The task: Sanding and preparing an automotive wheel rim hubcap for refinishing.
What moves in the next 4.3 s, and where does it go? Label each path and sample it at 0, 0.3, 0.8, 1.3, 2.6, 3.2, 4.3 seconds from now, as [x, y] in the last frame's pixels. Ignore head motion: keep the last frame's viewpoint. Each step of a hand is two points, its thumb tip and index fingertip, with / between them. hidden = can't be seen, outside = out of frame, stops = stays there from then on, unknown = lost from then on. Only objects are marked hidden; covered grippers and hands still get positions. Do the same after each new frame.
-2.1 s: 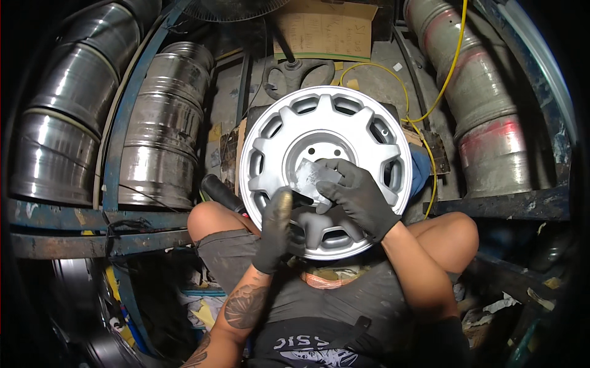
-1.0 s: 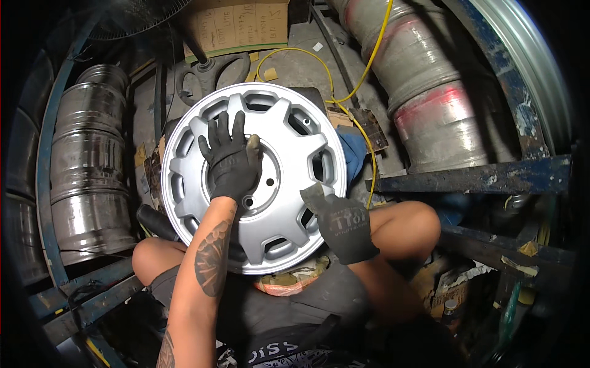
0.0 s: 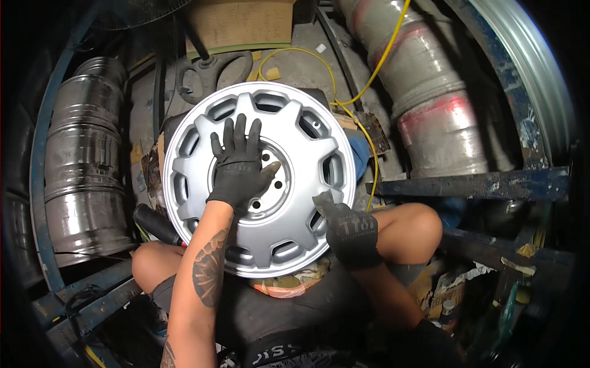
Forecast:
small grey sandpaper piece: [324, 200] [326, 197] [320, 199] [323, 199] [316, 197] [306, 196] [295, 148]
left hand: [276, 163]/[256, 119] [254, 170]/[260, 118] [256, 157]/[256, 119] stops
right hand: [331, 211]/[319, 193] [329, 213]/[319, 191] [326, 209]/[315, 197] [327, 208]/[318, 192] [320, 210]/[315, 190] [313, 219]/[302, 198] [309, 175]/[301, 141]

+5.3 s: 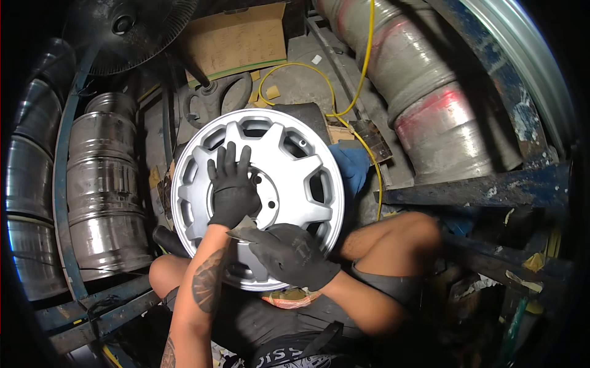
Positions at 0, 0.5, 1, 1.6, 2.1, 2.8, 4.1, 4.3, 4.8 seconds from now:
small grey sandpaper piece: [242, 229] [221, 252] [275, 183] [250, 167] [256, 198] [253, 201] [236, 203] stops
left hand: [252, 178]/[247, 149] [304, 202]/[288, 163] [305, 283]/[294, 253] [266, 273]/[228, 257] [304, 302]/[279, 275] [271, 292]/[255, 273] [220, 277]/[199, 256] [229, 287]/[209, 267] [222, 283]/[206, 266]
right hand: [260, 249]/[244, 229] [243, 273]/[227, 249] [273, 224]/[264, 198] [252, 191]/[245, 175] [254, 215]/[251, 201] [259, 224]/[253, 206] [266, 233]/[264, 211] [261, 240]/[258, 216] [257, 248]/[251, 226]

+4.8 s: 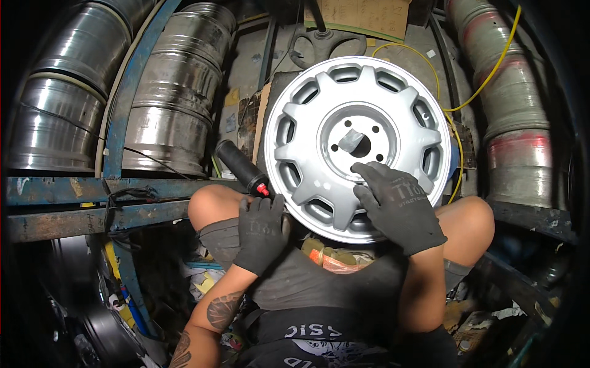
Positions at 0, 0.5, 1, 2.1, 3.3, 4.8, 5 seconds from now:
round silver hubcap: hidden hidden hidden [90, 256] [77, 265] [279, 213] [252, 235]
strip of pale masking tape: hidden hidden hidden hidden hidden [278, 176] [255, 190]
left hand: [283, 219]/[275, 195] [272, 185]/[263, 185] [283, 190]/[279, 192] [121, 252]/[124, 259] [76, 273]/[68, 273] [240, 233]/[240, 200] [228, 234]/[228, 218]
right hand: [362, 190]/[362, 167] [341, 187]/[342, 165] [354, 160]/[357, 140] [482, 130]/[487, 122] [456, 138]/[450, 126] [356, 167]/[317, 175] [330, 189]/[330, 179]

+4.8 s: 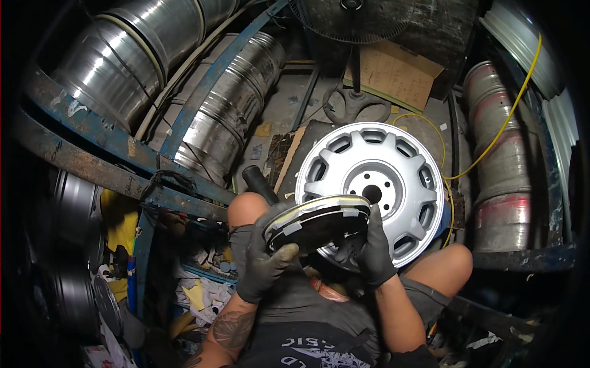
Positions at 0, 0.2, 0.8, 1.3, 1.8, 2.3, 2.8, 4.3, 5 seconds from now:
round silver hubcap: [317, 225] [293, 237] [292, 257] [296, 263] [288, 266] [260, 245] [284, 257] [317, 246] [259, 202]
strip of pale masking tape: [315, 201] [295, 208] [291, 245] [296, 252] [327, 250] [281, 222] [283, 239] [328, 225] [278, 277]
left hand: [280, 236]/[282, 212] [265, 237]/[264, 226] [277, 261]/[278, 243] [284, 269]/[287, 250] [271, 265]/[269, 251] [232, 237]/[241, 230] [255, 257]/[252, 241] [289, 243]/[286, 231] [234, 209]/[234, 192]
right hand: [372, 207]/[339, 209] [351, 219]/[349, 214] [329, 255]/[328, 242] [325, 255]/[329, 248] [350, 235]/[353, 235] [399, 223]/[392, 227] [312, 250]/[318, 243] [341, 236]/[352, 228] [334, 344]/[331, 342]

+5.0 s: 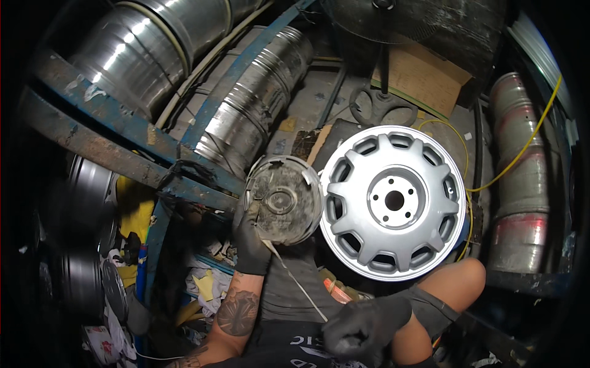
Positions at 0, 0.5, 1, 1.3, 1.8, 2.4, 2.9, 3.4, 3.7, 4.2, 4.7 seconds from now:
round silver hubcap: [282, 200] [258, 197] [282, 207] [281, 253] [308, 255] [326, 264] [334, 258] [331, 256] [338, 249] [329, 242] [327, 235]
strip of pale masking tape: [296, 280] [455, 339] hidden hidden hidden hidden hidden hidden hidden hidden hidden
left hand: [256, 204]/[257, 187] [235, 208]/[242, 195] [253, 202]/[261, 189] [278, 220]/[298, 211] [283, 223]/[301, 211] [312, 262]/[319, 241] [303, 264]/[307, 246] [257, 243]/[290, 238] [282, 235]/[317, 232] [285, 230]/[307, 218] [282, 220]/[310, 214]
right hand: [344, 352]/[340, 349] [510, 311]/[493, 321] [437, 337]/[442, 335] [437, 343]/[445, 336] [314, 318]/[344, 267] [339, 295]/[326, 281] [342, 290]/[331, 280] [343, 290]/[334, 281] [345, 288]/[337, 268] [366, 274]/[367, 244] [332, 292]/[324, 271]

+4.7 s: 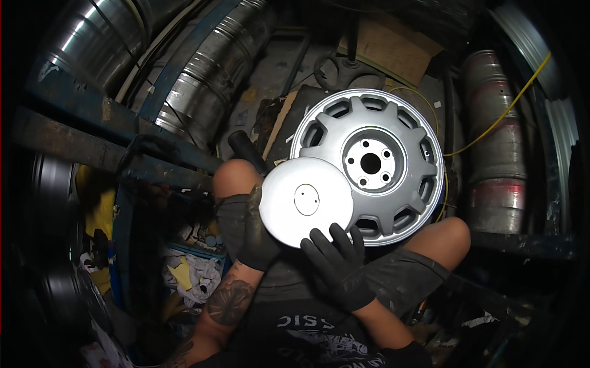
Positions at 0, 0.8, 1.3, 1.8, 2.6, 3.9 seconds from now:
round silver hubcap: [306, 202] [301, 198] [311, 211] [346, 202] [373, 164] [372, 160]
left hand: [256, 190]/[286, 180] [250, 192]/[278, 180] [263, 192]/[291, 186] [315, 180]/[323, 180] [348, 163]/[343, 139] [343, 144]/[342, 127]
right hand: [318, 263]/[307, 242] [320, 262]/[312, 241] [335, 247]/[340, 215] [379, 225]/[396, 195] [392, 174]/[406, 158] [393, 159]/[401, 134]

